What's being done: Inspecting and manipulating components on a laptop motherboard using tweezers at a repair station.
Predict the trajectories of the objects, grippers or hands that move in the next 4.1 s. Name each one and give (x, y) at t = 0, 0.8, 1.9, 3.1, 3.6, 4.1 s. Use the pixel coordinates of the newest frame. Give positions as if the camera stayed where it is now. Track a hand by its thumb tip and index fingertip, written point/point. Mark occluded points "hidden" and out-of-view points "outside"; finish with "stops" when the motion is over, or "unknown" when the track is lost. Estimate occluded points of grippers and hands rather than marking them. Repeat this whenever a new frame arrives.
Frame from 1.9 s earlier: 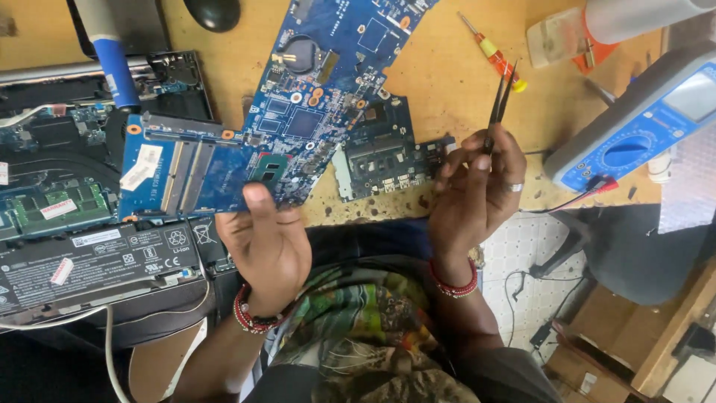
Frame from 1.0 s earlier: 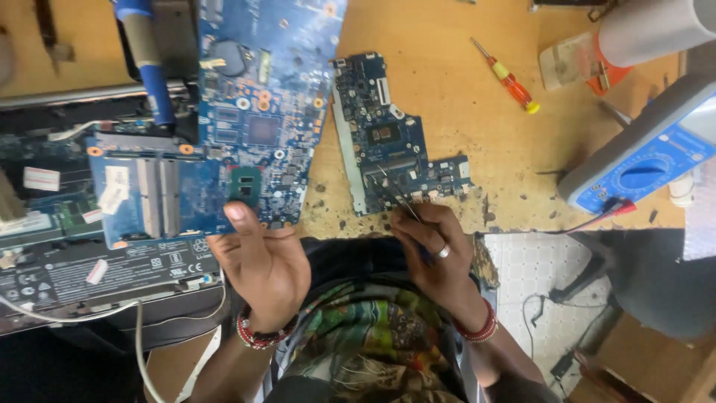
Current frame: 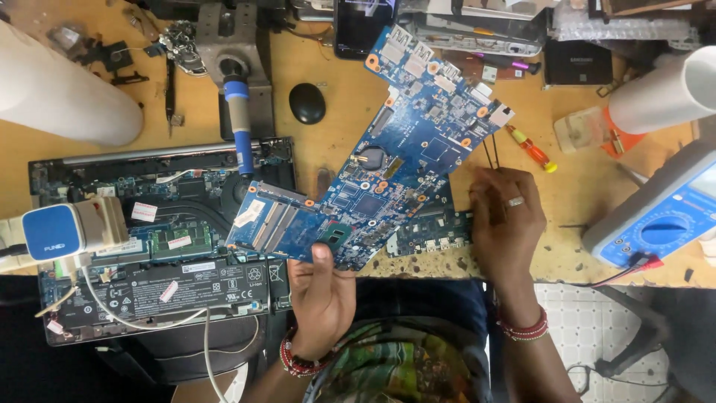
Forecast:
large blue laptop motherboard: (367, 198) (369, 195) (424, 177) (441, 196) stops
black tweezers: (493, 162) (542, 166) (530, 174) (507, 194) stops
left hand: (321, 255)/(313, 291) (325, 259)/(320, 282) (421, 275)/(356, 216) (408, 282)/(372, 236) (410, 281)/(377, 236) (411, 281)/(374, 231)
right hand: (480, 187)/(481, 171) (511, 195)/(521, 184) (481, 242)/(522, 186) (474, 245)/(506, 199) stops

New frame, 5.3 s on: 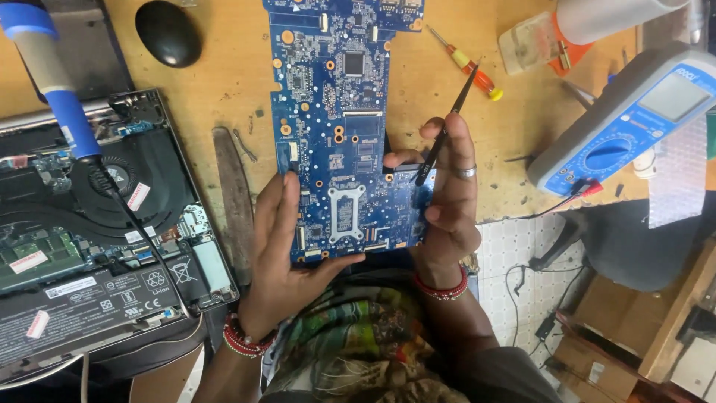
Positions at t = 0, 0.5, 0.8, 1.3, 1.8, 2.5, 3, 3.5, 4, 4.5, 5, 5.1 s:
large blue laptop motherboard: (347, 137) (348, 137) (350, 136) (353, 134) (357, 139) (365, 150) (323, 177) (269, 163) (222, 158) (228, 165) (235, 165) (229, 166)
black tweezers: (446, 125) (449, 123) (446, 125) (447, 125) (454, 141) (464, 148) (450, 166) (432, 163) (403, 175) (396, 173) (370, 181) (369, 182)
left hand: (359, 255)/(292, 182) (356, 258)/(279, 187) (358, 257)/(275, 186) (359, 255)/(281, 186) (374, 264)/(337, 185) (324, 230)/(328, 184) (308, 271)/(298, 177) (296, 244)/(298, 174) (297, 241)/(272, 202) (270, 240)/(294, 175) (278, 244)/(292, 213) (268, 240)/(302, 181)
right hand: (428, 213)/(450, 120) (428, 214)/(451, 121) (429, 213)/(451, 122) (428, 212)/(451, 124) (466, 213)/(462, 135) (488, 213)/(469, 152) (458, 212)/(448, 179) (409, 215)/(427, 182) (425, 201)/(408, 182) (414, 207)/(401, 188) (379, 200)/(368, 166) (373, 202)/(365, 166)

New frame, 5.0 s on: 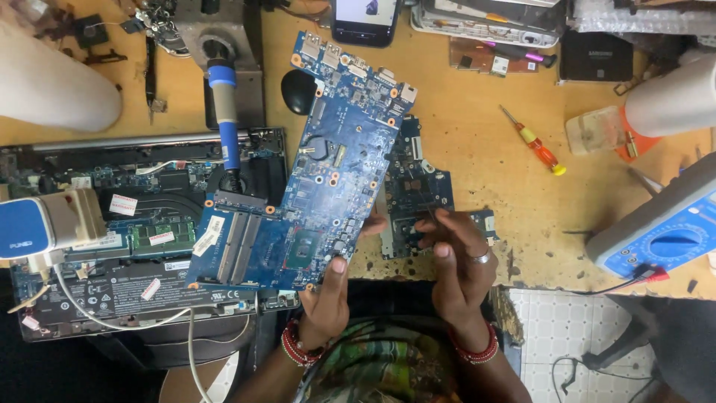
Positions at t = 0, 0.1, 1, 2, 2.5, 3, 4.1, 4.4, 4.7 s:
large blue laptop motherboard: (324, 195) (324, 195) (324, 196) (358, 208) (367, 206) stops
black tweezers: (439, 227) (438, 227) (438, 214) (533, 246) (518, 263) (510, 264) (503, 267) stops
left hand: (345, 268)/(360, 244) (344, 261)/(376, 218) (334, 266)/(380, 227) (405, 291)/(406, 233) (406, 288)/(410, 230) (399, 282)/(408, 231) (415, 287)/(413, 229) stops
right hand: (444, 245)/(439, 215) (438, 246)/(436, 214) (447, 238)/(444, 219) (524, 244)/(525, 244) (508, 250)/(497, 245) (494, 254)/(488, 252) (488, 257)/(490, 250) (492, 257)/(490, 252) (495, 261)/(493, 254)

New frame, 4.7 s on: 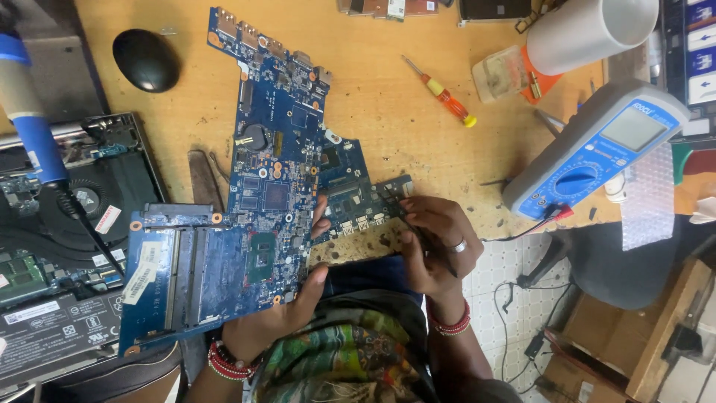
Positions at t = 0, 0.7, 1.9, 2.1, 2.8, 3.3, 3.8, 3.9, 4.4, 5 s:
black tweezers: (418, 229) (415, 231) (419, 229) (417, 228) (445, 227) (484, 237) (618, 279) (632, 290) (594, 262) (564, 255)
left hand: (333, 272)/(323, 208) (332, 272)/(324, 210) (335, 272)/(324, 207) (336, 274)/(327, 210) (335, 271)/(323, 213) (329, 273)/(320, 216) (321, 274)/(327, 225) (324, 274)/(330, 224) (325, 273)/(329, 215) (327, 269)/(311, 203)
right hand: (411, 229)/(410, 221) (408, 228)/(403, 220) (409, 226)/(407, 218) (409, 223)/(406, 219) (436, 223)/(439, 219) (477, 234)/(494, 238) (617, 286)/(647, 286) (637, 296)/(660, 299) (594, 261)/(604, 269) (562, 258)/(568, 260)

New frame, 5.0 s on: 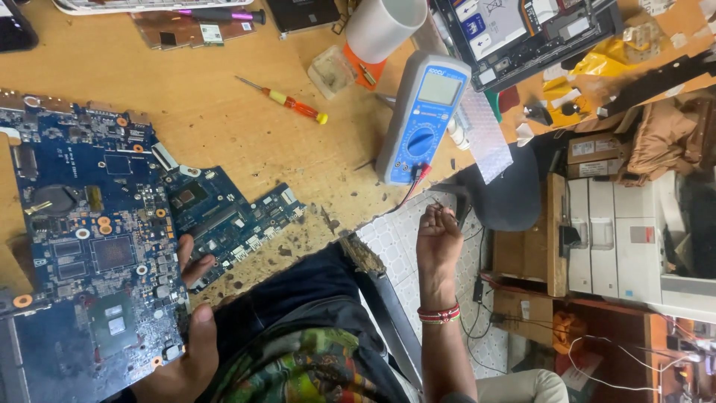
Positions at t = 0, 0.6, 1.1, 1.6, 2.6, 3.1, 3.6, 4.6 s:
large blue laptop motherboard: (98, 246) (109, 249) (98, 253) (99, 250) (108, 250) stops
black tweezers: (443, 208) (443, 202) (437, 198) (456, 205) (424, 203) (439, 206) (454, 211) (447, 207)
left hand: (213, 305)/(173, 248) (202, 311)/(157, 258) (198, 315)/(181, 265) (199, 316)/(177, 268) (198, 318)/(176, 267) (208, 316)/(171, 265) (211, 313)/(178, 261) (210, 313)/(181, 259)
right hand: (443, 211)/(447, 211) (448, 207)/(452, 207) (453, 204)/(450, 203) (458, 203)/(457, 201) (451, 199)/(440, 201) (447, 205)/(443, 207) (464, 201)/(456, 209) (454, 199)/(451, 192)

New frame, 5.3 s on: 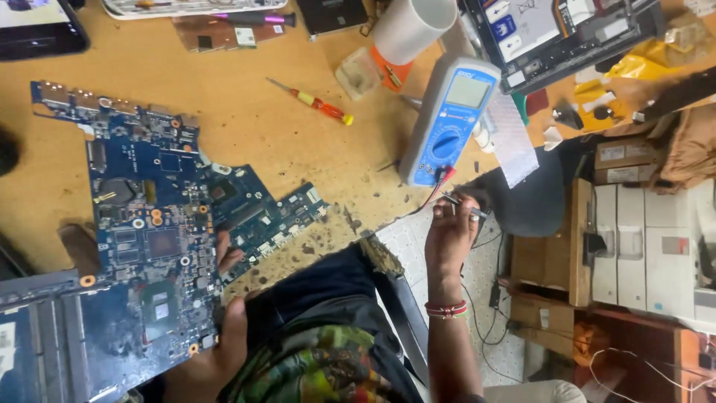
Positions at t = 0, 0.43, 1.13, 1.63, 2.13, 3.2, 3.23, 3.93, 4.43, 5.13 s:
large blue laptop motherboard: (150, 237) (150, 235) (152, 236) (61, 271) (96, 282) (176, 257) (187, 264) (211, 228) (253, 322) (173, 280)
black tweezers: (464, 206) (465, 207) (468, 229) (272, 247) (256, 220) (231, 250) (232, 250) (242, 209) (237, 234) (317, 149)
left hand: (243, 300)/(199, 244) (243, 298)/(200, 242) (229, 301)/(215, 248) (138, 346)/(179, 268) (141, 355)/(187, 284) (163, 330)/(149, 272) (162, 331)/(151, 272) (238, 361)/(219, 308) (183, 359)/(232, 365) (97, 334)/(167, 379)
right hand: (469, 202)/(463, 200) (471, 200)/(469, 205) (493, 227)/(486, 234) (264, 261)/(266, 243) (264, 237)/(264, 216) (254, 271)/(245, 255) (258, 269)/(249, 252) (262, 255)/(247, 219) (291, 233)/(267, 246) (326, 201)/(323, 173)

